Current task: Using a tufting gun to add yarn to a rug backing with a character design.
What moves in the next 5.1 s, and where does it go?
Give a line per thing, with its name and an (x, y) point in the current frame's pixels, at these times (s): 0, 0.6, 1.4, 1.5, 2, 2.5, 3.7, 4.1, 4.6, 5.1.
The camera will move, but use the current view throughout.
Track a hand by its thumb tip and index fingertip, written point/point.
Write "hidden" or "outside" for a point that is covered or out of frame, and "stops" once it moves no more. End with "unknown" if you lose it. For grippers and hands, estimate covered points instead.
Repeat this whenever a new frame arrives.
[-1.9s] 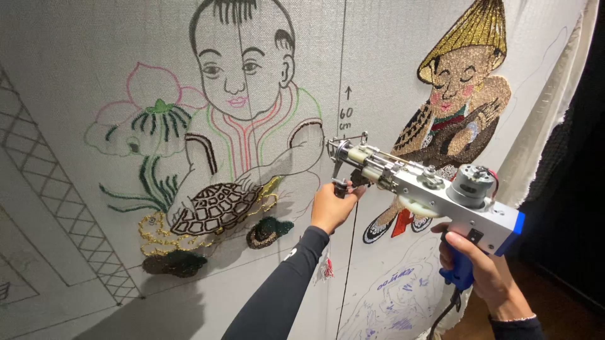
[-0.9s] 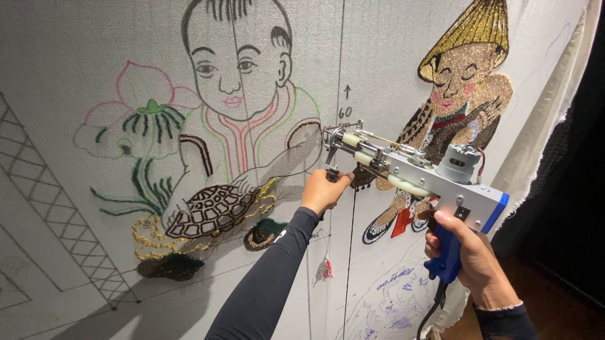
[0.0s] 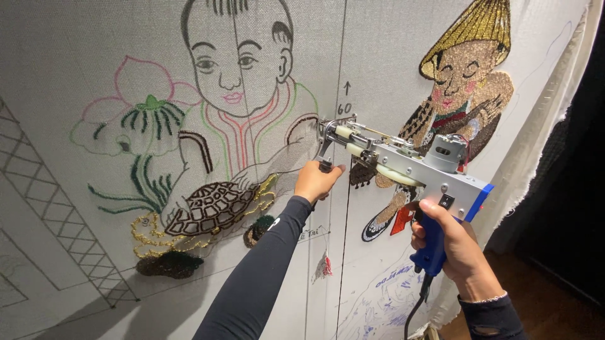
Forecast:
silver and blue tufting gun: (416, 173) (400, 173) (401, 172) (401, 172) (399, 171) (391, 169) (388, 171) (391, 172) stops
left hand: (344, 167)/(334, 177) (330, 163)/(321, 178) (333, 161)/(321, 177) (332, 160)/(320, 178) (333, 159)/(323, 175) (336, 154)/(322, 172) (336, 150)/(327, 165) (337, 149)/(329, 164) stops
right hand: (427, 202)/(420, 211) (398, 200)/(387, 211) (397, 201)/(391, 213) (397, 202)/(391, 211) (393, 204)/(397, 210) (395, 206)/(402, 201) (426, 218)/(423, 187) (431, 217)/(425, 179) (429, 212)/(426, 174) (434, 213)/(432, 167)

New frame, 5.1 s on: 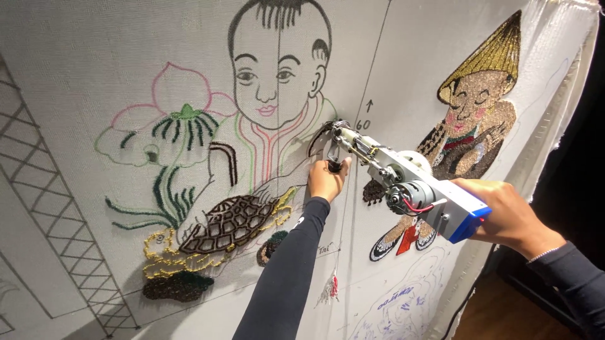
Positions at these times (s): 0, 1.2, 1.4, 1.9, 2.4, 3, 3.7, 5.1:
silver and blue tufting gun: (408, 184) (419, 184) (421, 184) (419, 185) (422, 186) (421, 184) (421, 187) (425, 190)
left hand: (350, 160)/(343, 174) (352, 164)/(344, 177) (354, 164)/(343, 176) (351, 166)/(337, 176) (350, 169)/(340, 178) (347, 167)/(333, 174) (347, 176)/(340, 179) (346, 175)/(336, 180)
right hand: (447, 227)/(446, 183) (464, 218)/(453, 177) (475, 222)/(457, 171) (478, 219)/(457, 169) (478, 211)/(460, 169) (480, 198)/(457, 167) (495, 198)/(453, 160) (487, 183)/(455, 161)

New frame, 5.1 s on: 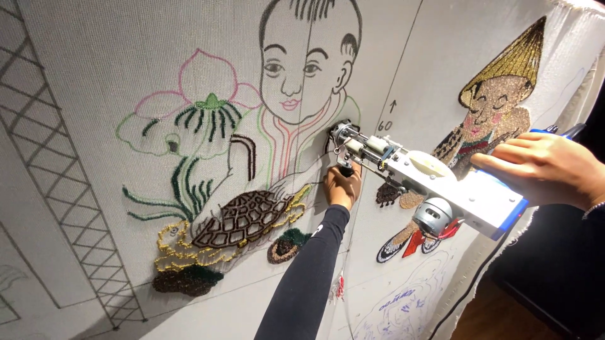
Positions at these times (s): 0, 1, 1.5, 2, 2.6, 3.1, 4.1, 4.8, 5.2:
silver and blue tufting gun: (435, 183) (454, 233) (460, 227) (449, 223) (445, 222) (445, 223) (436, 219) (418, 219) (421, 222)
left hand: (352, 166)/(343, 170) (375, 207)/(379, 209) (378, 211)/(375, 216) (367, 217)/(364, 219) (365, 220)/(355, 221) (367, 219)/(355, 222) (363, 205)/(354, 210) (349, 195)/(342, 200) (352, 195)/(345, 202)
right hand: (503, 178)/(470, 155) (463, 279)/(470, 261) (479, 267)/(451, 263) (468, 266)/(440, 264) (464, 261)/(447, 266) (462, 262)/(455, 262) (450, 258)/(439, 259) (420, 260)/(419, 260) (420, 261)/(420, 261)

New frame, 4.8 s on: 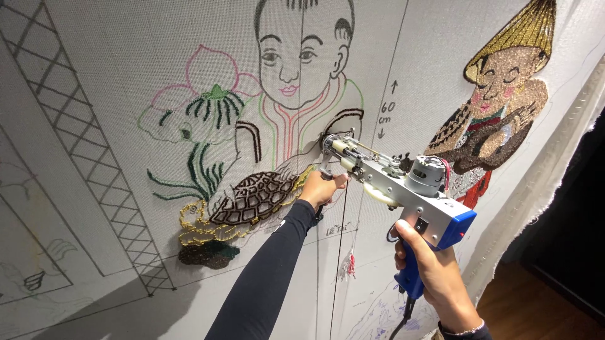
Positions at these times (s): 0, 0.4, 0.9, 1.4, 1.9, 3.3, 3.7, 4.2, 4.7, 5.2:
silver and blue tufting gun: (408, 194) (411, 196) (412, 195) (411, 194) (411, 194) (417, 195) stops
right hand: (402, 226)/(404, 228) (403, 228)/(405, 230) (404, 229)/(405, 230) (403, 227)/(403, 229) (404, 226)/(402, 231) (413, 222)/(393, 235) (417, 222)/(391, 229) stops

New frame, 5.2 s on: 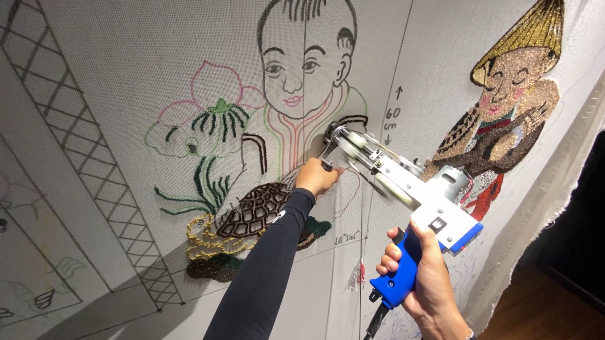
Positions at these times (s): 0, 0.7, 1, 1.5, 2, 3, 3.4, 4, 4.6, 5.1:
silver and blue tufting gun: (420, 195) (421, 193) (421, 192) (422, 192) (424, 192) (431, 195) (445, 212) (461, 216) (396, 209) (286, 229)
left hand: (344, 170)/(332, 181) (343, 168)/(333, 179) (341, 167)/(328, 173) (340, 166)/(326, 171) (341, 165)/(324, 168) (354, 175)/(341, 177) (368, 193)/(369, 183) (388, 186)/(382, 187) (312, 215)/(314, 206) (238, 258)/(242, 258)
right hand: (419, 221)/(393, 233) (421, 218)/(394, 230) (423, 217)/(394, 229) (423, 215)/(395, 227) (426, 214)/(396, 228) (441, 223)/(399, 229) (460, 245)/(416, 247) (478, 253)/(431, 250) (428, 238)/(394, 242) (342, 133)/(346, 120)

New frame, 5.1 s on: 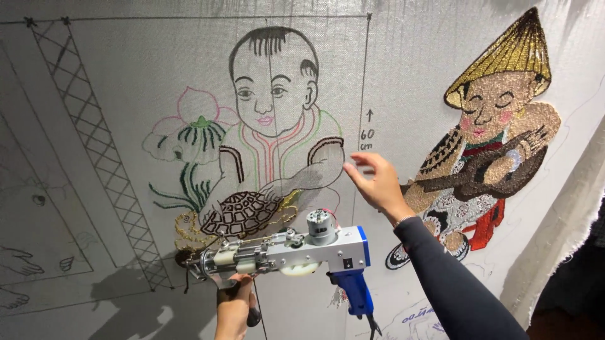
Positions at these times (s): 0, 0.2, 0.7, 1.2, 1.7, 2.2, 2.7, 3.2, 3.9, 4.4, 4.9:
silver and blue tufting gun: (298, 256) (293, 262) (292, 269) (300, 273) (300, 272) (306, 270) (305, 260) (299, 261) (297, 264) (303, 271) (304, 272)
left hand: (250, 277)/(253, 277) (246, 284)/(247, 287) (248, 291)/(245, 295) (254, 292)/(247, 296) (253, 290)/(247, 293) (256, 284)/(253, 290) (259, 278)/(254, 285) (254, 282)/(255, 285) (252, 286)/(258, 287) (258, 292)/(260, 292) (259, 294)/(259, 295)
right hand: (346, 168)/(352, 157) (328, 148)/(329, 134) (327, 146)/(326, 138) (325, 147)/(321, 136) (322, 142)/(320, 137) (321, 141)/(322, 137) (321, 137)/(323, 133) (344, 140)/(342, 128) (338, 146)/(337, 136) (325, 154)/(324, 149) (317, 172)/(316, 167)

